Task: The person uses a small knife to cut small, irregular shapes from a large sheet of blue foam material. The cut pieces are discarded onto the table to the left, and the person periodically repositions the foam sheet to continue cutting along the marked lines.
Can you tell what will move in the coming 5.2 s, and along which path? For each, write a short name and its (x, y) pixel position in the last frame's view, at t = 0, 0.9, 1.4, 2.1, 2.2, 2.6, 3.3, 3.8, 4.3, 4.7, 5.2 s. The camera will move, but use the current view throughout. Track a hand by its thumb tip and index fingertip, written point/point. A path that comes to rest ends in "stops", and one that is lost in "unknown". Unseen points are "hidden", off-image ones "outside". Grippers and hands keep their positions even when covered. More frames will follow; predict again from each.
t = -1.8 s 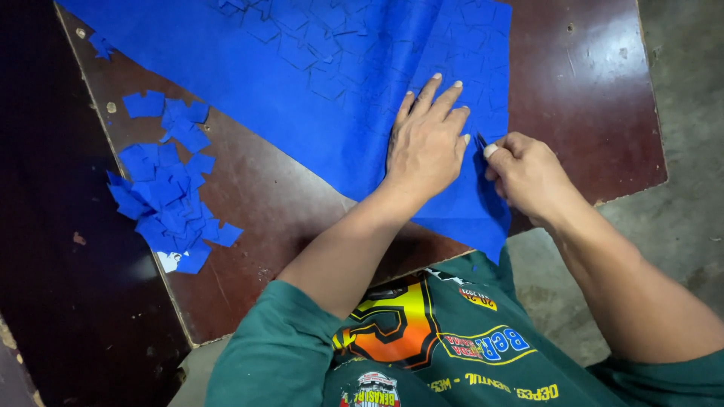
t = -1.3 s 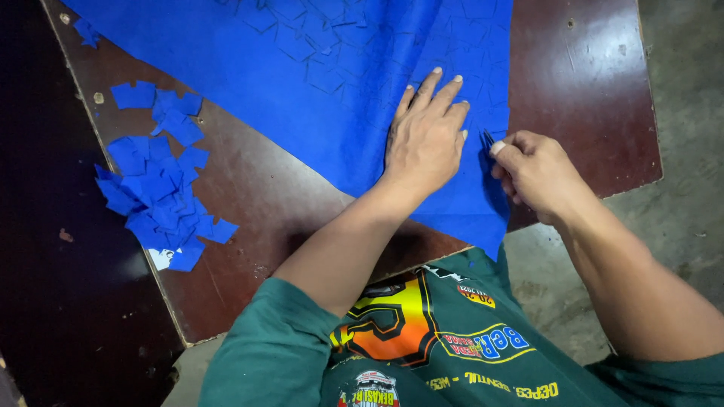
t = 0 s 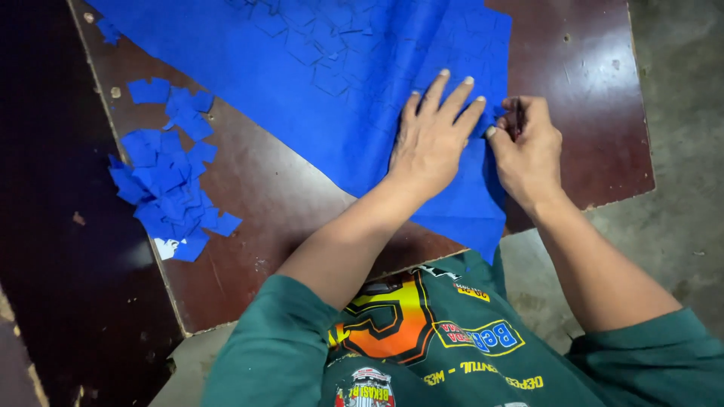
large blue foam sheet: (360, 76) (357, 73) (362, 71) (361, 74) (357, 73) (363, 73) (382, 75) (402, 89) (405, 100) (427, 107) (412, 99)
small dark thread snips: (517, 118) (506, 133) (519, 134) (531, 133) (531, 130) (527, 140) (472, 137) (446, 171) (436, 158) (444, 159) (421, 185)
left hand: (467, 129)/(481, 101) (482, 122)/(485, 124) (484, 117)/(479, 118) (496, 157)/(491, 132) (487, 146)/(491, 129) (480, 142)/(479, 154) (442, 156)/(437, 162) (448, 194)/(425, 182) (397, 202)/(397, 202) (387, 207)/(395, 205) (384, 215)/(391, 214)
right hand: (498, 129)/(507, 107) (493, 130)/(498, 121) (496, 133)/(511, 123) (506, 136)/(518, 120) (506, 135)/(518, 120) (507, 145)/(515, 131) (471, 148)/(470, 126) (451, 180)/(454, 155) (432, 174)/(431, 136) (444, 171)/(450, 148) (428, 198)/(425, 173)

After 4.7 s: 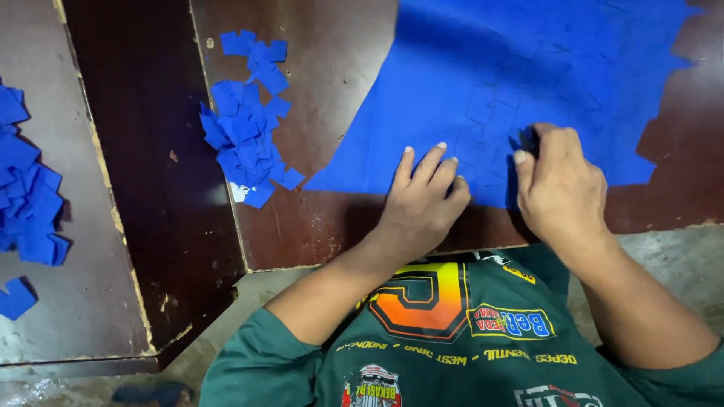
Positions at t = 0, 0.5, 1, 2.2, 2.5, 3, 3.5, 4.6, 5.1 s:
large blue foam sheet: (518, 79) (504, 67) stops
small dark thread snips: (526, 141) (493, 168) (493, 170) (481, 165) (480, 156) stops
left hand: (450, 187)/(460, 185) (446, 194)/(453, 194) (448, 188)/(450, 195) (445, 181)/(450, 183) (446, 174)/(447, 175) (443, 171)/(448, 172) (443, 171)/(446, 174) (441, 177)/(447, 179) (440, 177)/(447, 181)
right hand: (524, 155)/(536, 129) (498, 183)/(500, 154) (501, 180)/(497, 153) (486, 163)/(501, 191) (488, 157)/(502, 185) (487, 161)/(486, 186) stops

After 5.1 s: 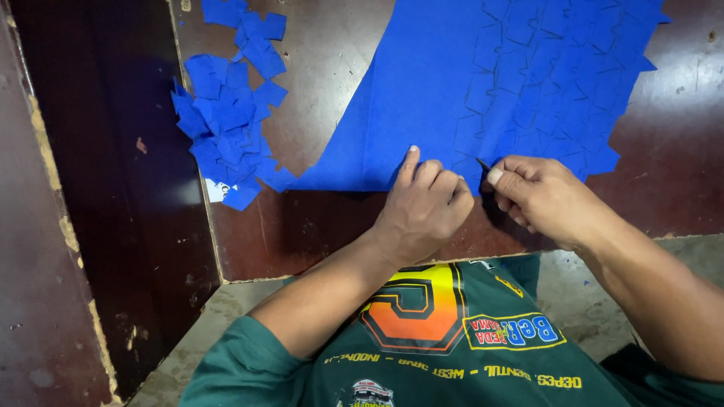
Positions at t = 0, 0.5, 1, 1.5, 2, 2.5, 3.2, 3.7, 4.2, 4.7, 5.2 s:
small dark thread snips: (484, 166) (482, 165) (485, 165) (497, 156) (483, 158) stops
right hand: (492, 173)/(491, 195) (488, 171)/(497, 196) (492, 171)/(490, 192) (507, 155)/(508, 179) (493, 162)/(528, 169) (492, 159)/(522, 166) (491, 162)/(527, 167) (498, 156)/(513, 173) (495, 156)/(511, 172) (489, 159)/(511, 173) (488, 158)/(517, 169)

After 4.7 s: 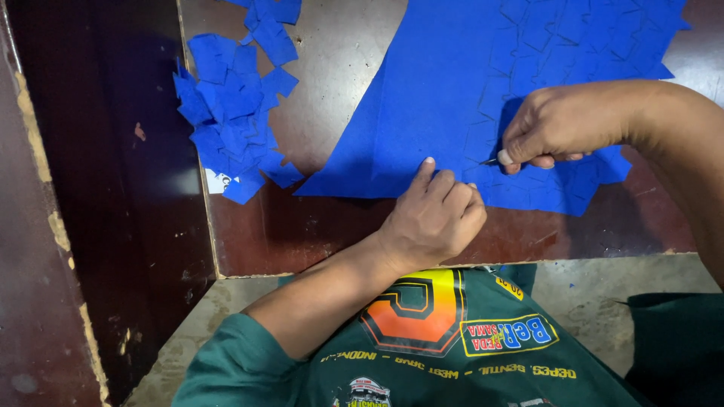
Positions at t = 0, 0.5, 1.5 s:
large blue foam sheet: (526, 81) (526, 81) (544, 75)
small dark thread snips: (492, 161) (495, 163) (572, 132)
left hand: (470, 182)/(467, 206) (471, 187)/(469, 204) (503, 214)/(486, 178)
right hand: (503, 164)/(524, 180) (502, 163)/(530, 176) (571, 143)/(565, 136)

